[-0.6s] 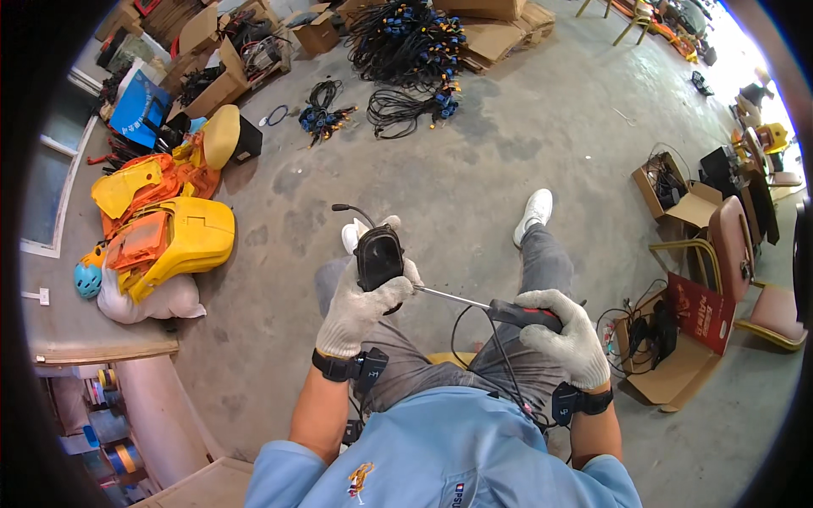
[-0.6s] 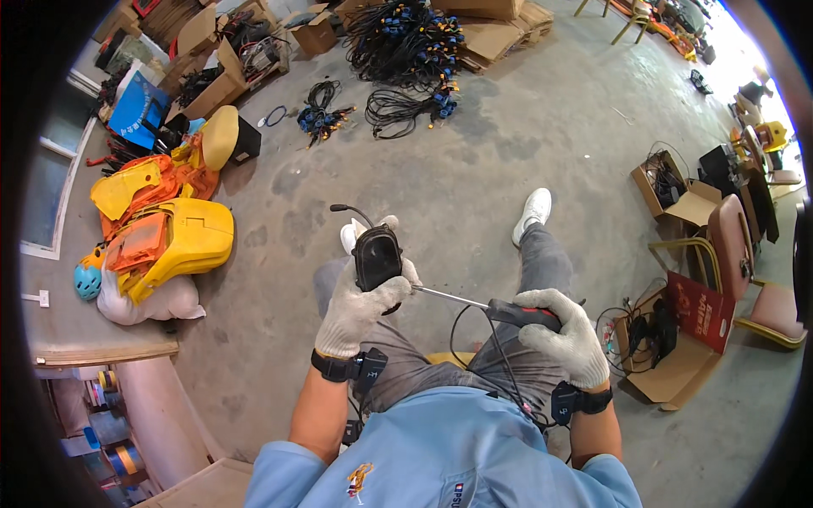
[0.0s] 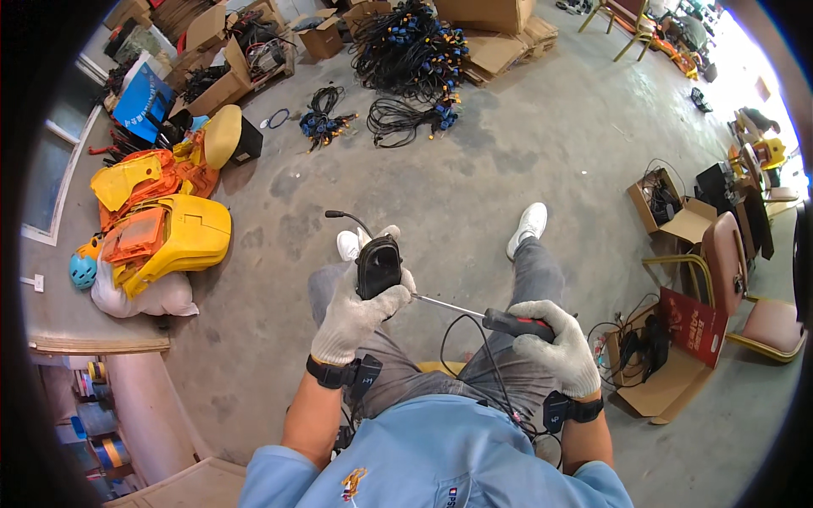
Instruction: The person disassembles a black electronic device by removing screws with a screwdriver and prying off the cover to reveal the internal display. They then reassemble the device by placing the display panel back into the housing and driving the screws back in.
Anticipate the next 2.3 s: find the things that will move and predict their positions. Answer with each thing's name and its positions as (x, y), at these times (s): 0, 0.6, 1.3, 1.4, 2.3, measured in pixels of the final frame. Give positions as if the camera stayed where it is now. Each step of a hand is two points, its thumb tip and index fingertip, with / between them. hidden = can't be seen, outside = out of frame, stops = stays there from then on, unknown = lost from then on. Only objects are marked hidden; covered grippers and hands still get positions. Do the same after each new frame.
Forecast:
black electronic device with short cable: (379, 268) (382, 266) (378, 268) (379, 266) (398, 266)
black and red screwdriver: (493, 319) (494, 317) (482, 314) (481, 314) (503, 299)
left hand: (415, 295)/(392, 235) (412, 296)/(393, 237) (402, 290)/(389, 238) (401, 289)/(389, 237) (422, 285)/(413, 247)
right hand: (520, 345)/(516, 315) (520, 342)/(517, 312) (511, 339)/(510, 307) (511, 338)/(512, 304) (532, 323)/(533, 298)

